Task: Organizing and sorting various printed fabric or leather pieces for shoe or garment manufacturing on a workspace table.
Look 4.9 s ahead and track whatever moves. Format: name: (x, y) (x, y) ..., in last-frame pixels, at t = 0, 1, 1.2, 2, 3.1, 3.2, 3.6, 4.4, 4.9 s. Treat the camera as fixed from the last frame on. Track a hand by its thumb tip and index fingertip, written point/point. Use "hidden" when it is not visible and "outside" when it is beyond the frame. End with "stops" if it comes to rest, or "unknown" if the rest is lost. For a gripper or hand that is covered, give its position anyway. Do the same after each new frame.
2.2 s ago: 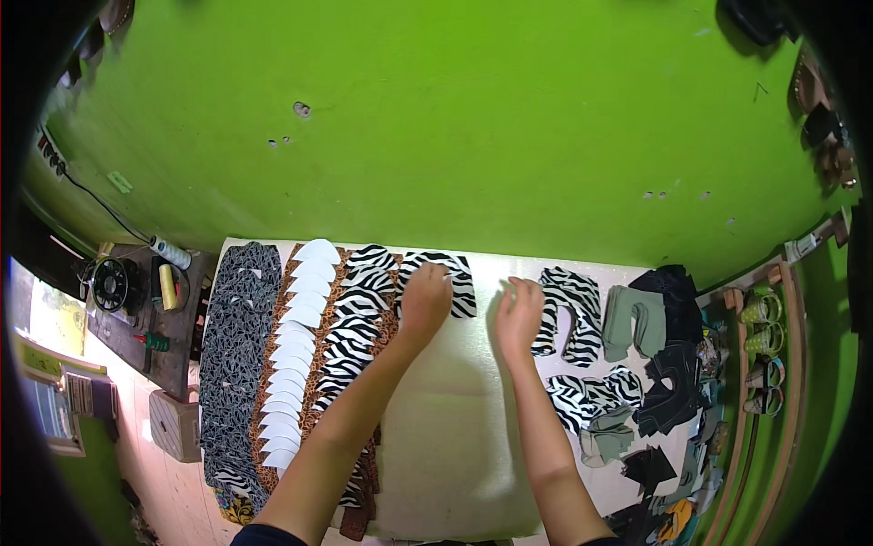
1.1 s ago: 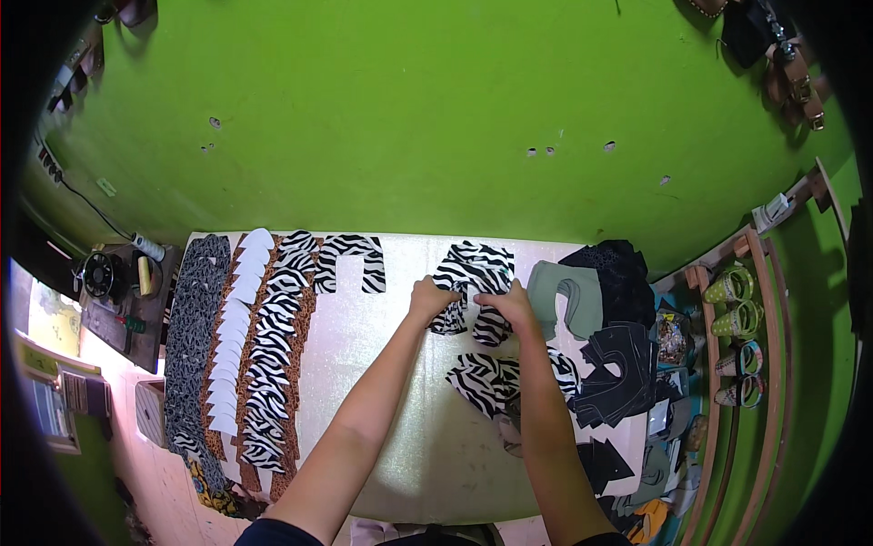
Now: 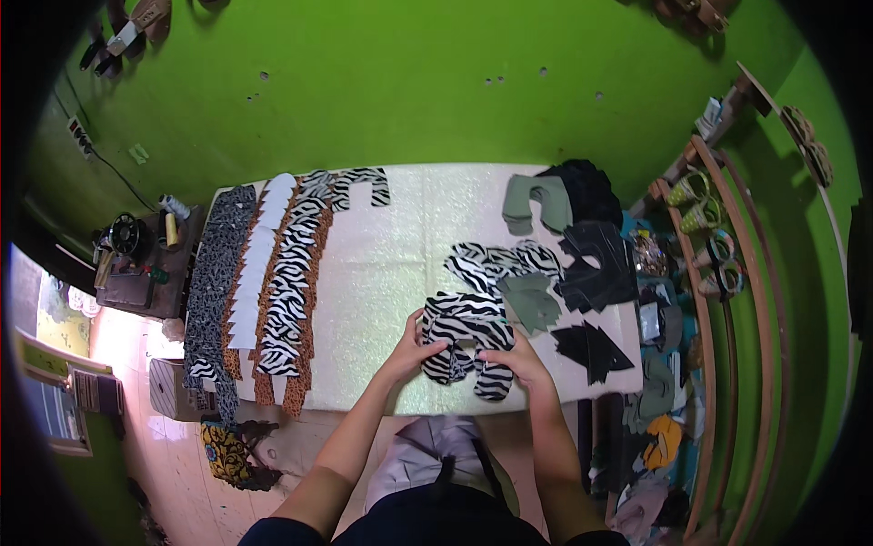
stack of zebra-print U-shaped pieces: (467, 332) (526, 353) (534, 354) stops
zebra-print U-shaped piece: hidden (529, 346) (533, 351) (429, 324) (431, 321) (431, 321) (428, 329) (434, 329) (418, 315)
left hand: (446, 342)/(426, 309) (514, 367)/(490, 347) (513, 366)/(496, 343) (415, 335)/(397, 310) (421, 315)/(414, 298) (418, 318)/(414, 311) (414, 336)/(406, 336) (414, 337)/(403, 328) (400, 323)/(390, 317)
right hand: (480, 356)/(485, 324) (537, 360)/(555, 339) (539, 360)/(552, 339) (443, 326)/(454, 309) (445, 309)/(446, 299) (443, 314)/(447, 303) (442, 331)/(446, 317) (449, 335)/(466, 319) (434, 320)/(450, 316)

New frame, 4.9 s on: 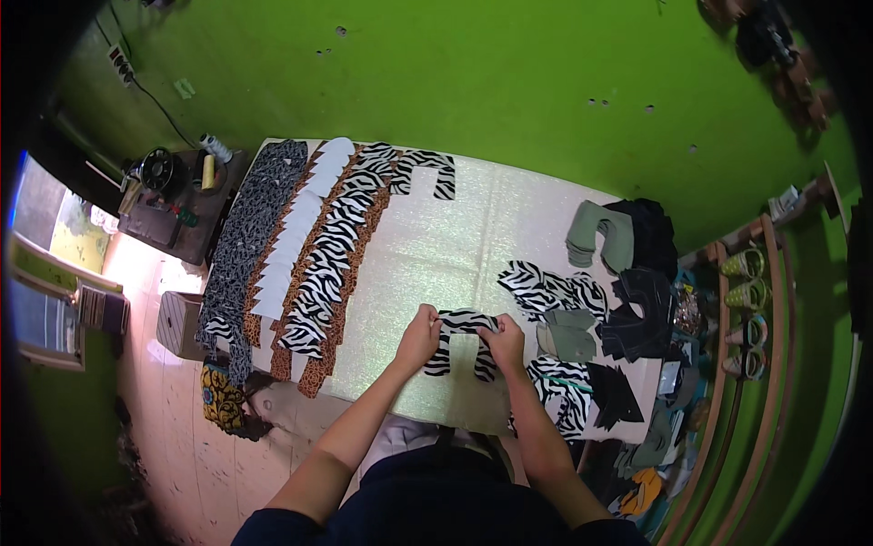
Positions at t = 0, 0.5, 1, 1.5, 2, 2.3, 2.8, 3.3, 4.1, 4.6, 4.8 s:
zebra-print U-shaped piece: (465, 325) (431, 249) (429, 187) (429, 179) stops
small curved zebra-print piece: (465, 318) (430, 239) (429, 178) (430, 171) stops
zebra-print U-shaped piece with green edge: (562, 384) (562, 384) (562, 384) (562, 384) (562, 384) (562, 384) (563, 387) (517, 352) (477, 320) (472, 316) (469, 319)
small curved zebra-print piece: hidden hidden hidden hidden hidden hidden hidden hidden (537, 294) (479, 292) (473, 302)
left hand: (443, 326)/(434, 317) (408, 252)/(394, 234) (407, 191)/(401, 181) (407, 196)/(412, 192) (504, 354)/(506, 350) (529, 392)/(532, 375) (540, 404)/(537, 370) (498, 370)/(480, 335) (463, 334)/(453, 304) (463, 303)/(455, 283) (449, 307)/(446, 308)
right hand: (477, 329)/(493, 329) (454, 256)/(455, 253) (450, 194)/(457, 187) (459, 199)/(460, 197) (515, 354)/(516, 347) (544, 386)/(550, 372) (567, 400)/(580, 380) (527, 361)/(534, 340) (537, 300)/(553, 298) (502, 310)/(502, 306) (495, 318)/(495, 315)

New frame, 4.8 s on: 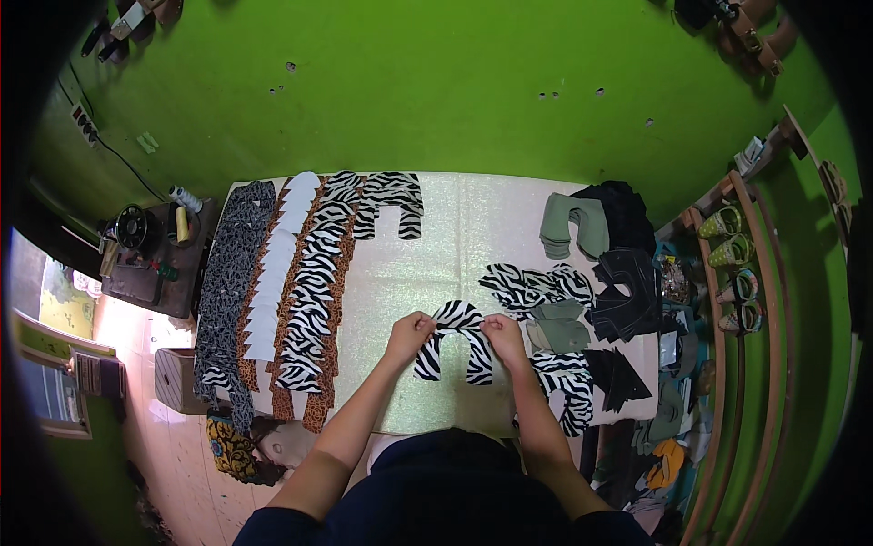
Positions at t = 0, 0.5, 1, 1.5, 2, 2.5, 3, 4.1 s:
zebra-print U-shaped piece with green edge: (456, 330) (456, 335) (458, 335) (455, 332) (408, 295) (395, 219) stops
small curved zebra-print piece: (457, 314) (456, 327) (458, 327) (456, 325) (406, 287) (392, 210) stops
left hand: (434, 323)/(432, 324) (435, 337)/(425, 340) (430, 340)/(430, 319) (433, 337)/(428, 329) (388, 301)/(383, 296) (377, 226)/(367, 222) (375, 230)/(368, 227) (544, 398)/(533, 367)
right hand: (481, 325)/(481, 323) (477, 339)/(484, 328) (477, 339)/(490, 327) (478, 337)/(485, 329) (434, 295)/(443, 290) (418, 226)/(426, 219) (416, 226)/(420, 220) (563, 391)/(574, 369)

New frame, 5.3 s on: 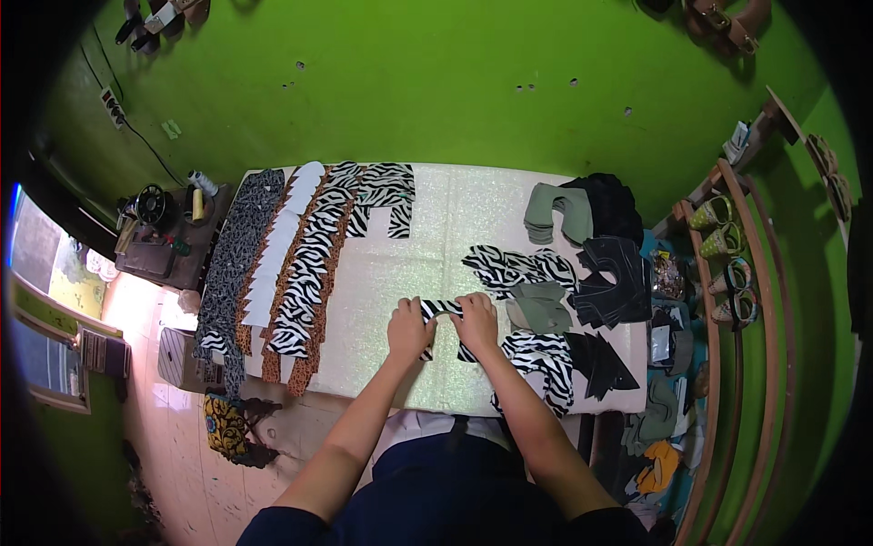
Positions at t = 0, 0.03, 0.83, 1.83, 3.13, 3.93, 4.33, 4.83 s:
small curved zebra-print piece: hidden hidden hidden (488, 266) (444, 311) stops
small curved zebra-print piece: hidden hidden (483, 257) (457, 288) (451, 281) stops
left hand: (433, 322)/(417, 299) (435, 321)/(419, 301) (451, 298)/(446, 280) (441, 288)/(443, 291) (427, 324)/(422, 322) (423, 330)/(427, 324) (426, 322)/(427, 300) (428, 323)/(422, 314)
right hand: (451, 317)/(458, 302) (451, 317)/(458, 301) (487, 268)/(502, 255) (495, 269)/(498, 265) (457, 323)/(463, 308) (457, 343)/(450, 325) (472, 334)/(468, 323) (469, 333)/(466, 323)

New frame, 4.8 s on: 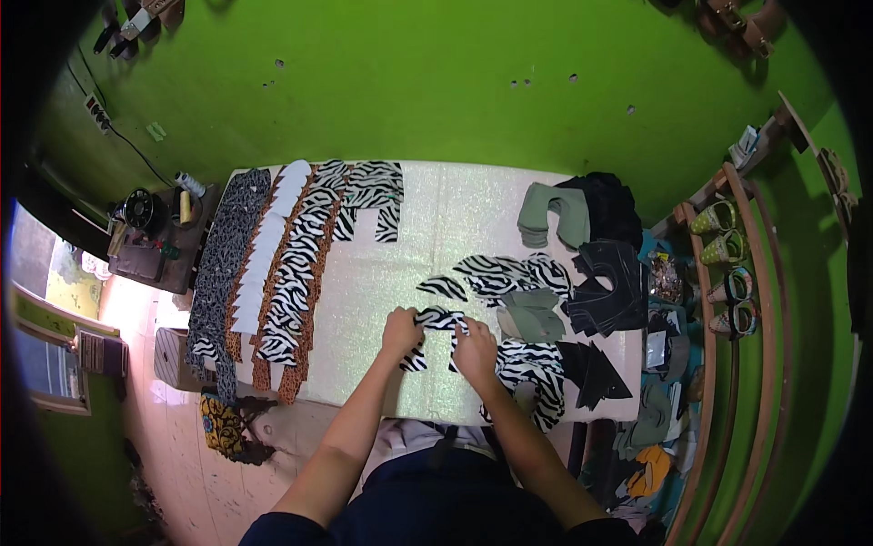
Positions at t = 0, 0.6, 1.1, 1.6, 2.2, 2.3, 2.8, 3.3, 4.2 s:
zebra-print U-shaped piece: (439, 322) (403, 309) (372, 227) (367, 215) stops
small curved zebra-print piece: (439, 315) (402, 300) (371, 217) (367, 207) stops
zebra-print U-shaped piece: hidden hidden hidden hidden hidden hidden (527, 370) (523, 372) (432, 327)
left hand: (421, 327)/(414, 317) (390, 312)/(386, 302) (354, 233)/(351, 224) (349, 234)/(351, 216) (435, 347)/(439, 335) (456, 355)/(461, 343) (515, 389)/(511, 357) (509, 389)/(504, 356) (418, 341)/(401, 315)
right hand: (462, 338)/(459, 327) (423, 315)/(429, 309) (399, 234)/(409, 227) (382, 236)/(384, 221) (441, 357)/(440, 344) (461, 357)/(461, 348) (537, 385)/(543, 363) (533, 386)/(537, 369) (449, 327)/(455, 316)

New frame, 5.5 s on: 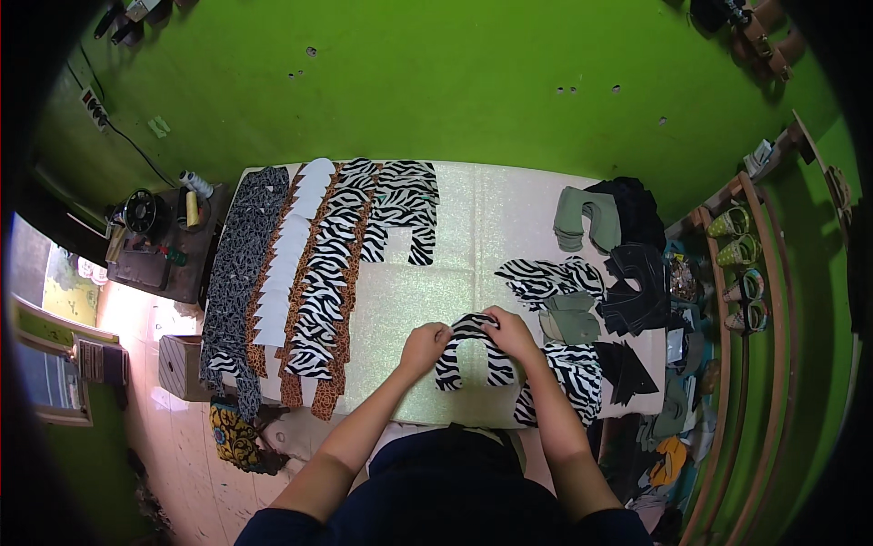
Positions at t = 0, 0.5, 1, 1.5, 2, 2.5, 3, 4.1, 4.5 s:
small curved zebra-print piece: (472, 322) (467, 332) (468, 332) (469, 334) (470, 333) (467, 336) (415, 273) (400, 231) (399, 231)
zebra-print U-shaped piece: (471, 333) (467, 339) (468, 339) (469, 340) (470, 340) (467, 341) (416, 280) (401, 238) (399, 237)
left hand: (452, 332)/(445, 334) (450, 342)/(442, 345) (448, 344)/(437, 341) (443, 354)/(446, 345) (438, 347)/(438, 330) (442, 347)/(439, 332) (389, 285)/(384, 275) (391, 270)/(382, 249) (410, 274)/(405, 254)
right hand: (479, 327)/(483, 316) (479, 338)/(485, 327) (481, 342)/(494, 325) (488, 347)/(491, 342) (490, 343)/(501, 328) (491, 340)/(498, 339) (439, 286)/(446, 281) (399, 271)/(408, 248) (416, 274)/(414, 253)

